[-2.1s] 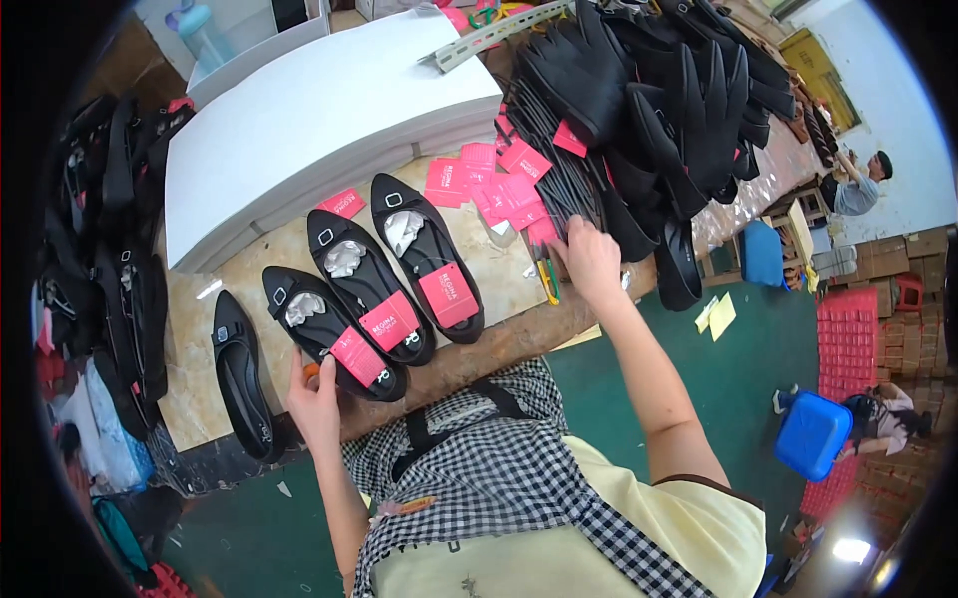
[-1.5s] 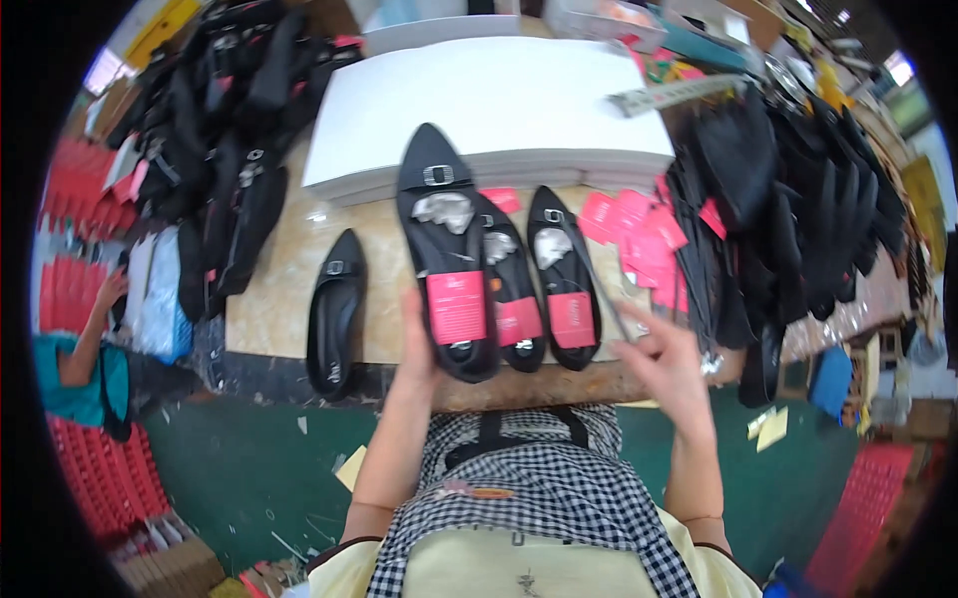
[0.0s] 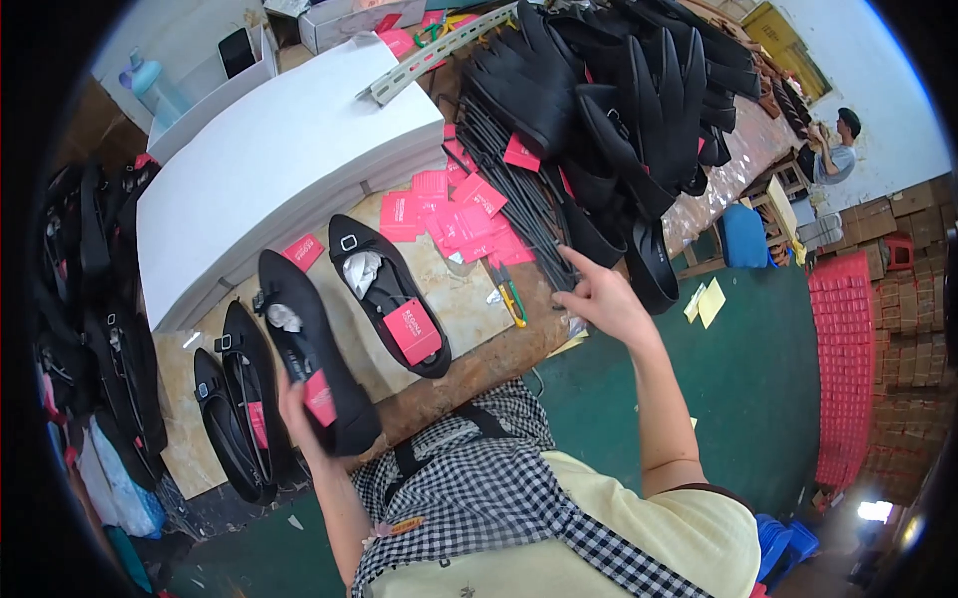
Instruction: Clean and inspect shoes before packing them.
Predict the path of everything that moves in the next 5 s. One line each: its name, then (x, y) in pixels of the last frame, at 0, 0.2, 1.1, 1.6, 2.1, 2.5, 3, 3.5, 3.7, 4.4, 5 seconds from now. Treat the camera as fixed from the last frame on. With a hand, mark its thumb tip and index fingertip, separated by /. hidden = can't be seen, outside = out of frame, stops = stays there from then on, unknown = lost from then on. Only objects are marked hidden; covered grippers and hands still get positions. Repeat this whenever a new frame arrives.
black buckled flat shoe: (314, 351) (295, 353) (290, 342) (310, 341) (278, 373) stops
black buckled flat shoe: (388, 295) (388, 295) (388, 295) (388, 295) (387, 292) (342, 319) (313, 325) (298, 339) (317, 331) (307, 331) (315, 330)
black plastic shoe stick: (551, 257) (537, 269) (296, 322) (316, 337) (273, 388) stops
black plastic shoe stick: hidden hidden hidden hidden (533, 251) (630, 244) (391, 296) (331, 323) (335, 327) (342, 339) (322, 330)
left hand: (295, 376)/(313, 348) (264, 390)/(319, 351) (290, 397)/(321, 343) (306, 377)/(333, 356) (367, 323)/(342, 294) (306, 348)/(368, 333) (296, 361)/(347, 331) (328, 386)/(327, 333) (323, 374)/(346, 332) (293, 383)/(355, 336) (324, 385)/(361, 338)
right hand: (554, 294)/(555, 276) (551, 300)/(551, 269) (321, 365)/(293, 331) (376, 373)/(362, 338) (544, 261)/(555, 257) (612, 256)/(607, 244) (454, 336)/(442, 300) (369, 354)/(356, 326) (377, 355)/(360, 329) (397, 383)/(375, 351) (359, 371)/(343, 334)

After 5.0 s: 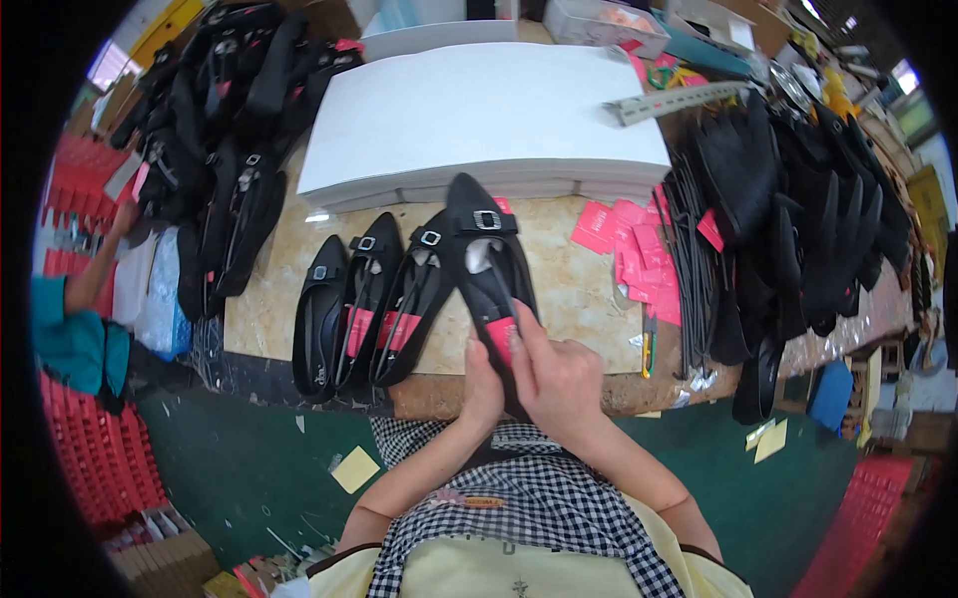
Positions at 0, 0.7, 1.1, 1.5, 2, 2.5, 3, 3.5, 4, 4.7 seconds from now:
black buckled flat shoe: (368, 299) (370, 261) hidden hidden hidden hidden hidden hidden hidden hidden
black buckled flat shoe: (416, 299) (418, 268) hidden hidden hidden hidden hidden hidden hidden hidden
black buckled flat shoe: (494, 284) (426, 344) hidden hidden hidden hidden hidden hidden hidden hidden
black buckled flat shoe: hidden hidden hidden (812, 221) (806, 229) (467, 295) (419, 313) stops
black buckled flat shoe: hidden hidden hidden (839, 223) (825, 214) (527, 242) (489, 308) stops
black buckled flat shoe: hidden hidden hidden (858, 236) (843, 216) (560, 198) (559, 294) (554, 306) (554, 306) (551, 290)
black plastic shoe stick: (407, 311) (405, 277) hidden hidden hidden hidden hidden hidden hidden hidden
black plastic shoe stick: (504, 289) (426, 337) hidden hidden hidden hidden hidden hidden hidden hidden
white stuffing paper: hidden hidden hidden hidden hidden hidden (486, 117) (485, 121) (535, 329) (581, 312)
left hand: (463, 334)/(512, 312) (398, 338)/(387, 321) (158, 216)/(149, 220) (165, 285)/(162, 272) (442, 319)/(450, 276) (466, 330)/(445, 287) (396, 279)/(386, 274) (523, 156)/(519, 138) (536, 318)/(532, 282) (577, 403)/(574, 370)
right hand: (517, 342)/(522, 302) (579, 331)/(572, 318) (572, 336)/(565, 324) (604, 325)/(602, 310) (808, 265)/(828, 265) (538, 315)/(569, 300) (556, 349)/(555, 319) (626, 335)/(648, 279) (533, 394)/(557, 312) (606, 321)/(600, 300)

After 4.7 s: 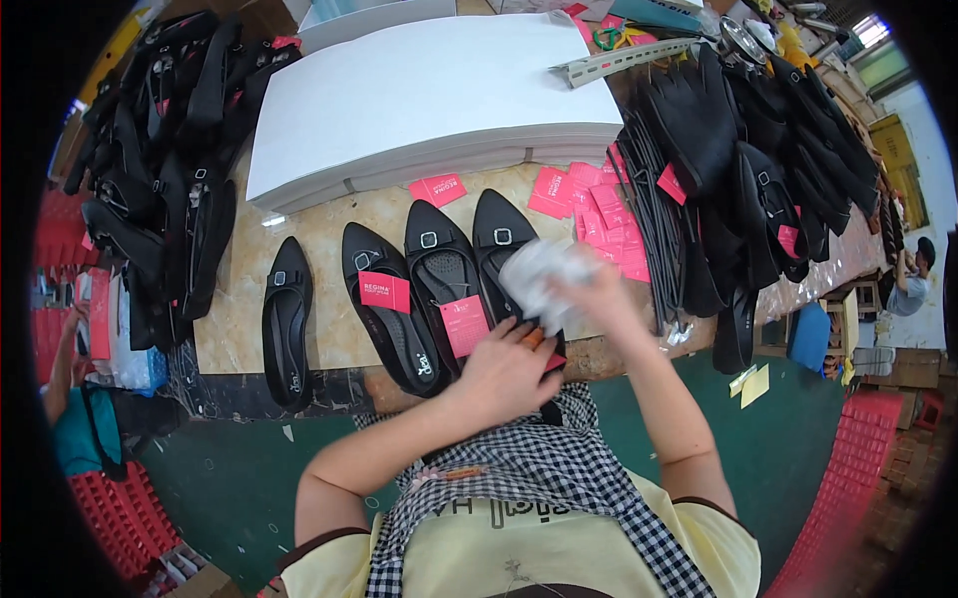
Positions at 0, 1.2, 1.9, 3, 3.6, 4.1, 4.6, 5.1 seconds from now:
black buckled flat shoe: (446, 284) (446, 284) (439, 264) (451, 273) stops
white stuffing paper: (542, 280) hidden hidden (515, 244) stops
white stuffing paper: (434, 97) (531, 226) (449, 297) (441, 255) stops
white stuffing paper: hidden hidden (390, 95) (399, 102) (493, 323) (460, 228) (390, 320) (358, 278)
left hand: (552, 371)/(544, 338) (561, 261)/(547, 246) (505, 351)/(475, 313) (431, 88)/(426, 64) (469, 324)/(451, 302) (378, 283)/(371, 265) (476, 387)/(453, 385) (455, 371)/(440, 370)
right hand: (570, 286)/(560, 265) (618, 269)/(590, 227) (472, 282)/(443, 261) (526, 278)/(522, 238) (506, 305)/(501, 244) (486, 236)/(484, 207) (409, 308)/(387, 296) (364, 271)/(362, 236)

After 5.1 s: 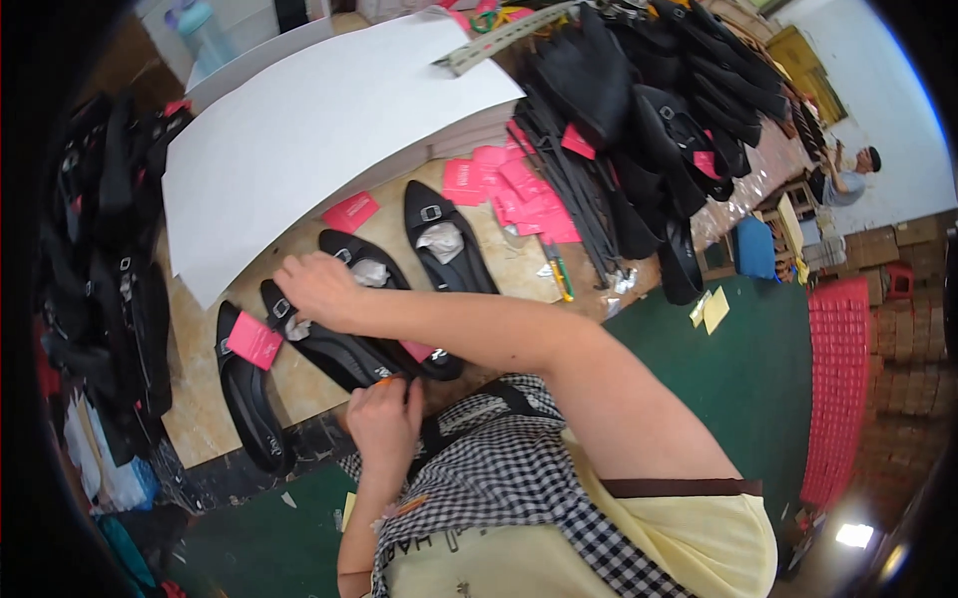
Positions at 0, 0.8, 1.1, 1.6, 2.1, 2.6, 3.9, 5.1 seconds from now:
black buckled flat shoe: (329, 341) (328, 325) (323, 296) (296, 296) (305, 315) (301, 363) (288, 369) (288, 369)
black buckled flat shoe: (382, 287) (382, 287) (382, 287) (382, 287) (382, 287) (382, 287) (329, 291) (333, 344)
black buckled flat shoe: (449, 254) (449, 254) (449, 254) (449, 254) (449, 254) (449, 254) (449, 254) (390, 274)
black plastic shoe stick: hidden hidden (577, 203) (329, 302) (295, 295) (310, 370) (287, 390) (287, 390)
black plastic shoe stick: hidden hidden hidden hidden hidden (504, 168) (356, 281) (332, 356)
white stuffing paper: (440, 242) (440, 242) (440, 242) (440, 242) (440, 242) (440, 242) (440, 242) (374, 242)
white stuffing paper: (368, 272) (368, 272) (368, 272) (368, 272) (368, 272) (368, 272) (312, 270) (324, 308)
white stuffing paper: (298, 324) (301, 283) (297, 255) (267, 260) (263, 282) (286, 320) (267, 336) (267, 336)
left hand: (419, 386)/(404, 390) (280, 368)/(345, 328) (270, 356)/(366, 306) (279, 351)/(310, 302) (294, 384)/(323, 314) (290, 382)/(280, 367) (323, 343)/(353, 313) (362, 308)/(407, 287)
right hand: (302, 316)/(290, 281) (601, 185)/(573, 169) (562, 216)/(560, 210) (402, 330)/(374, 297) (343, 323)/(332, 294) (507, 209)/(501, 198) (398, 321)/(378, 298) (496, 260)/(476, 232)

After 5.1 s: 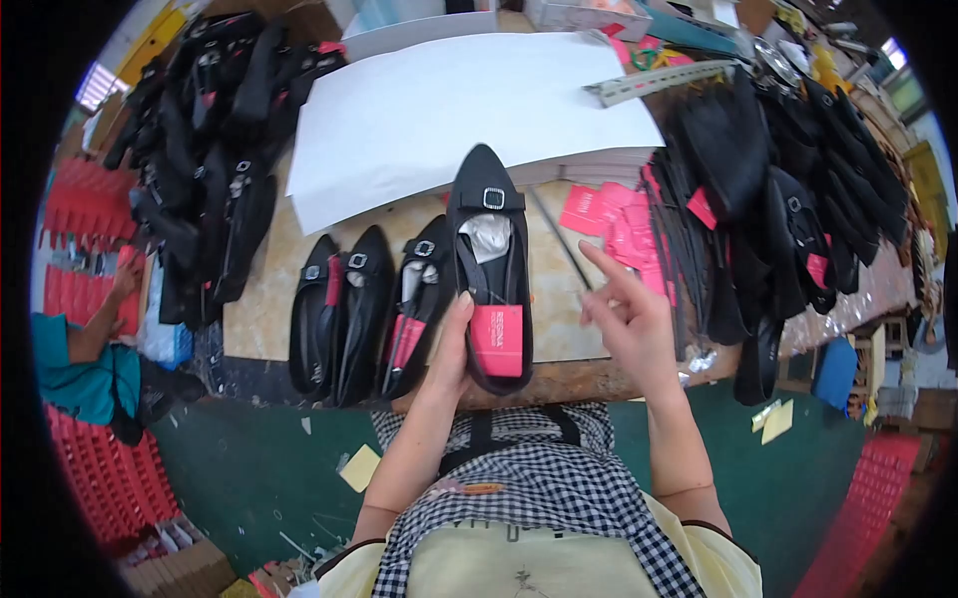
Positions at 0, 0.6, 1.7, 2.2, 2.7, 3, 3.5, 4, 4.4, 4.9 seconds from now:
black buckled flat shoe: (364, 314) (364, 314) (322, 256) hidden hidden hidden hidden hidden hidden hidden
black buckled flat shoe: (418, 305) (418, 305) (375, 253) hidden hidden hidden hidden hidden hidden hidden
black buckled flat shoe: (491, 269) (457, 262) (358, 322) hidden hidden hidden hidden hidden hidden hidden
black buckled flat shoe: hidden hidden hidden hidden hidden (817, 149) (413, 330) (410, 308) stops
black buckled flat shoe: hidden hidden hidden hidden hidden (837, 138) (456, 273) (485, 298) stops
black buckled flat shoe: hidden hidden hidden (868, 133) (858, 138) (888, 157) (508, 278) (540, 286) (529, 282) (529, 282)
black plastic shoe stick: (561, 242) (485, 246) hidden hidden hidden hidden hidden hidden hidden hidden
white stuffing paper: (486, 235) (452, 231) hidden hidden hidden hidden hidden hidden hidden hidden
white stuffing paper: (472, 105) (472, 105) (472, 105) (472, 105) (472, 105) (472, 105) (472, 105) (472, 105) (453, 113) (438, 105)
left hand: (453, 290)/(503, 287) (443, 303)/(464, 267) (343, 341)/(335, 329) unknown
right hand: (590, 294)/(582, 261) (498, 283)/(495, 260) (605, 263)/(600, 249) (669, 302)/(668, 292) (872, 222)/(885, 190) (833, 229)/(856, 226) (486, 308)/(504, 302) (571, 327)/(572, 293) (582, 320)/(592, 283) (615, 311)/(617, 265)

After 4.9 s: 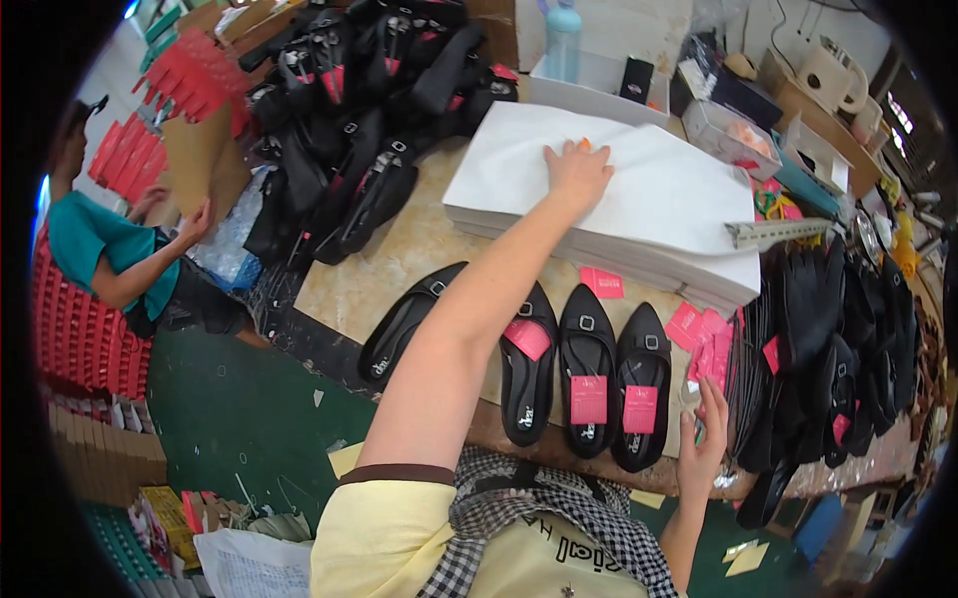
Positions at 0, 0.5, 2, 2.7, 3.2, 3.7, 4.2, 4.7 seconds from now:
black buckled flat shoe: (587, 369) (587, 369) (587, 369) (587, 369) (587, 369) (587, 369) (581, 348) (578, 350)
black buckled flat shoe: (642, 386) (642, 386) (642, 386) (641, 380) (660, 340) stops
white stuffing paper: (599, 179) (606, 180) (642, 395) (649, 369) (658, 351) stops
white stuffing paper: hidden hidden (640, 209) (640, 209) (623, 193) (640, 412) (581, 378) (575, 332)
left hand: (610, 172)/(604, 151) (573, 148)/(570, 126) (619, 365)/(626, 334) (627, 480)/(634, 431) (614, 189)/(611, 154) (638, 418)/(638, 391) (614, 447)/(599, 408) (608, 453)/(601, 401)
right hand: (689, 417)/(705, 381) (686, 417)/(697, 388) (613, 436)/(644, 381) (646, 374)/(656, 346) (662, 403)/(679, 370) (638, 398)/(626, 374) (598, 373)/(598, 347) (583, 335)/(595, 299)

